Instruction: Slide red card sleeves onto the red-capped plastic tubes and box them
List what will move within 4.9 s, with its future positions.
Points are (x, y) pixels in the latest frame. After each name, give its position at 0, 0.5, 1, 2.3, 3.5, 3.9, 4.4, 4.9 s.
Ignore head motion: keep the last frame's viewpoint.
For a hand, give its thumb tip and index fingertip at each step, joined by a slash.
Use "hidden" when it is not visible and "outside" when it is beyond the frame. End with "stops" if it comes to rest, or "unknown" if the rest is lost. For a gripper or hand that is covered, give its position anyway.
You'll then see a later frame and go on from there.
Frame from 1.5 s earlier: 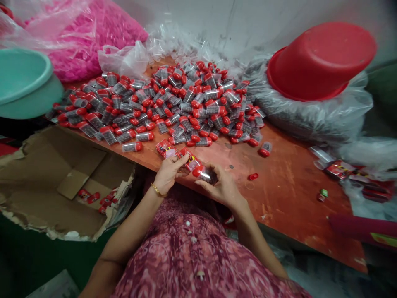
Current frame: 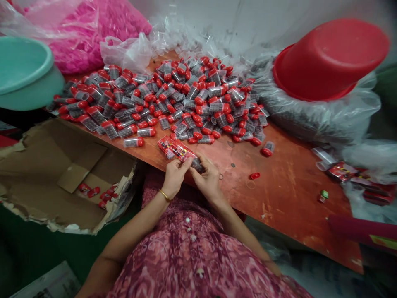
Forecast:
red printed card sleeve: (180, 151) (183, 144) (184, 142) (183, 155) (180, 152) (181, 147) (180, 156) (186, 152)
left hand: (194, 158)/(192, 161) (194, 161)/(195, 162) (190, 159)/(193, 162) (184, 146)/(182, 154) (193, 155)/(187, 157) (188, 156)/(191, 160) (191, 156)/(192, 161) (192, 157)/(192, 162)
right hand: (190, 166)/(191, 153) (193, 164)/(193, 161) (194, 163)/(193, 159) (204, 172)/(197, 168) (197, 163)/(195, 159) (192, 162)/(189, 161) (190, 167)/(189, 166) (193, 163)/(191, 162)

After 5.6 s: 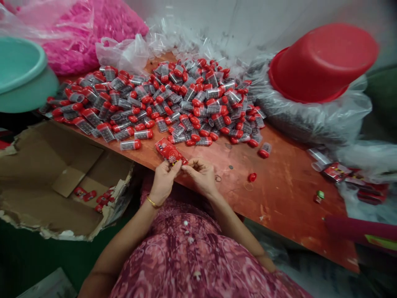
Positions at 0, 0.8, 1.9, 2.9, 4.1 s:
red-capped clear plastic tube: (177, 158) (101, 200) hidden hidden hidden
red printed card sleeve: (174, 156) (103, 198) hidden hidden hidden
red-capped clear plastic tube: (203, 141) (215, 161) (211, 155) (213, 154) (204, 170)
red printed card sleeve: (163, 147) (163, 147) (177, 146) (184, 154) (186, 158)
left hand: (181, 161)/(180, 162) (97, 183)/(95, 183) (179, 153)/(177, 143) (184, 152)/(180, 156) (197, 163)/(192, 161)
right hand: (183, 165)/(187, 168) (216, 167)/(215, 160) (182, 151)/(180, 154) (205, 155)/(215, 155) (202, 174)/(198, 170)

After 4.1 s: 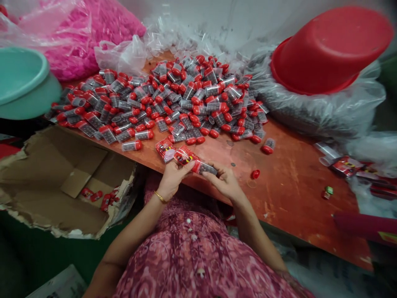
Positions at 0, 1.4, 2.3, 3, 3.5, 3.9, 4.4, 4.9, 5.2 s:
red-capped clear plastic tube: (204, 168) (190, 166) (184, 164) (140, 157) hidden hidden hidden hidden hidden
red printed card sleeve: (185, 156) (180, 155) (178, 157) (135, 156) hidden hidden hidden hidden hidden
red-capped clear plastic tube: (269, 146) (269, 146) (269, 146) (269, 146) (237, 155) (200, 155) (204, 152) stops
red printed card sleeve: (165, 149) (165, 149) (165, 149) (165, 149) (165, 149) (165, 149) (165, 149) (167, 141) (173, 143)
left hand: (197, 162)/(193, 160) (189, 161)/(191, 162) (187, 159)/(189, 158) (149, 160)/(150, 161) unknown
right hand: (202, 172)/(199, 168) (186, 171)/(187, 167) (188, 174)/(186, 168) (216, 149)/(215, 150) (239, 153)/(236, 154) (202, 155)/(199, 155) (177, 154)/(177, 148) (175, 138)/(172, 137) (183, 141)/(183, 149)

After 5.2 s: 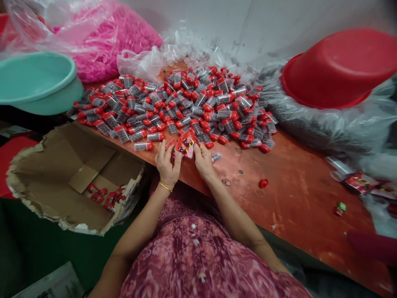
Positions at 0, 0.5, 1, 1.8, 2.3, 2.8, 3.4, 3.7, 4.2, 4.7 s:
red-capped clear plastic tube: (215, 157) (215, 157) (215, 157) (211, 159) (219, 164) (208, 175) (205, 167) (202, 167) (198, 161) (195, 161)
red printed card sleeve: (187, 145) (193, 139) (195, 144) (186, 152) (189, 154) (194, 161) (194, 160) (195, 157) (194, 154) (192, 156)
left hand: (181, 152)/(175, 144) (179, 145)/(175, 144) (192, 148)/(189, 152) (188, 150)/(183, 158) (192, 151)/(186, 159) (197, 158)/(190, 167) (206, 166)/(201, 169) (202, 165)/(200, 167) (198, 164)/(201, 166) (203, 166)/(203, 165)
right hand: (194, 144)/(193, 153) (199, 140)/(198, 149) (201, 145)/(200, 155) (215, 162)/(211, 154) (223, 164)/(221, 176) (211, 172)/(222, 184) (209, 168)/(211, 179) (207, 168)/(205, 179) (204, 172)/(199, 176) (205, 172)/(200, 183)

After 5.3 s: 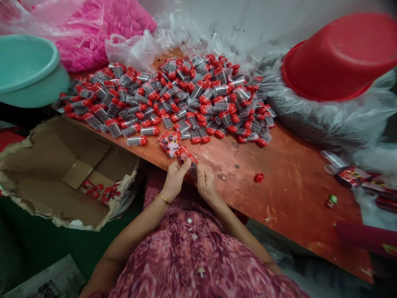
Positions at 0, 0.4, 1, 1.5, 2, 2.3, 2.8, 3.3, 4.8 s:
red-capped clear plastic tube: (188, 160) (186, 161) (109, 167) hidden hidden hidden hidden hidden hidden
red printed card sleeve: (184, 156) (181, 156) (106, 165) hidden hidden hidden hidden hidden hidden
red-capped clear plastic tube: (203, 136) (203, 136) (202, 136) (206, 154) (211, 157) stops
red printed card sleeve: (169, 143) (169, 143) (169, 143) (169, 143) (169, 143) (185, 137) (186, 137) (194, 137) (181, 151)
left hand: (193, 160)/(194, 163) (191, 156)/(192, 161) (121, 166)/(122, 170) (161, 147)/(158, 137) (169, 141)/(167, 131) (176, 142)/(172, 131) (184, 141)/(177, 151) (174, 129)/(167, 116) (181, 149)/(178, 157)
right hand: (198, 167)/(195, 178) (193, 170)/(192, 171) (200, 146)/(197, 142) (204, 160)/(207, 150) (176, 141)/(178, 144) (191, 138)/(190, 145) (189, 136)/(190, 147) (197, 133)/(197, 145) (221, 151)/(209, 147)

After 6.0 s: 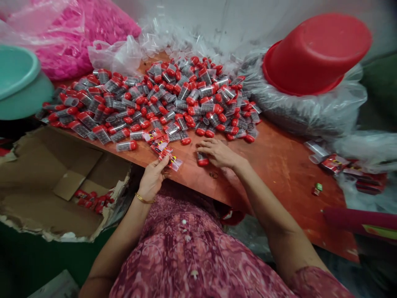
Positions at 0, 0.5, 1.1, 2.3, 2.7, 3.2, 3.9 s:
red-capped clear plastic tube: (202, 157) (205, 160) (195, 173) (196, 175) (201, 162) (201, 162) (198, 180)
red printed card sleeve: (171, 159) (175, 159) (175, 164) (176, 165) (188, 169) (188, 167) (184, 163)
left hand: (172, 155)/(170, 159) (175, 154)/(173, 160) (178, 158)/(177, 161) (177, 156)/(176, 163) (195, 164)/(191, 170) (191, 163)/(185, 170) (184, 157)/(183, 162)
right hand: (208, 155)/(197, 152) (205, 166)/(201, 162) (200, 175)/(199, 177) (199, 176)/(199, 178) (196, 168)/(200, 167) (194, 166)/(196, 166) (202, 183)/(204, 191)

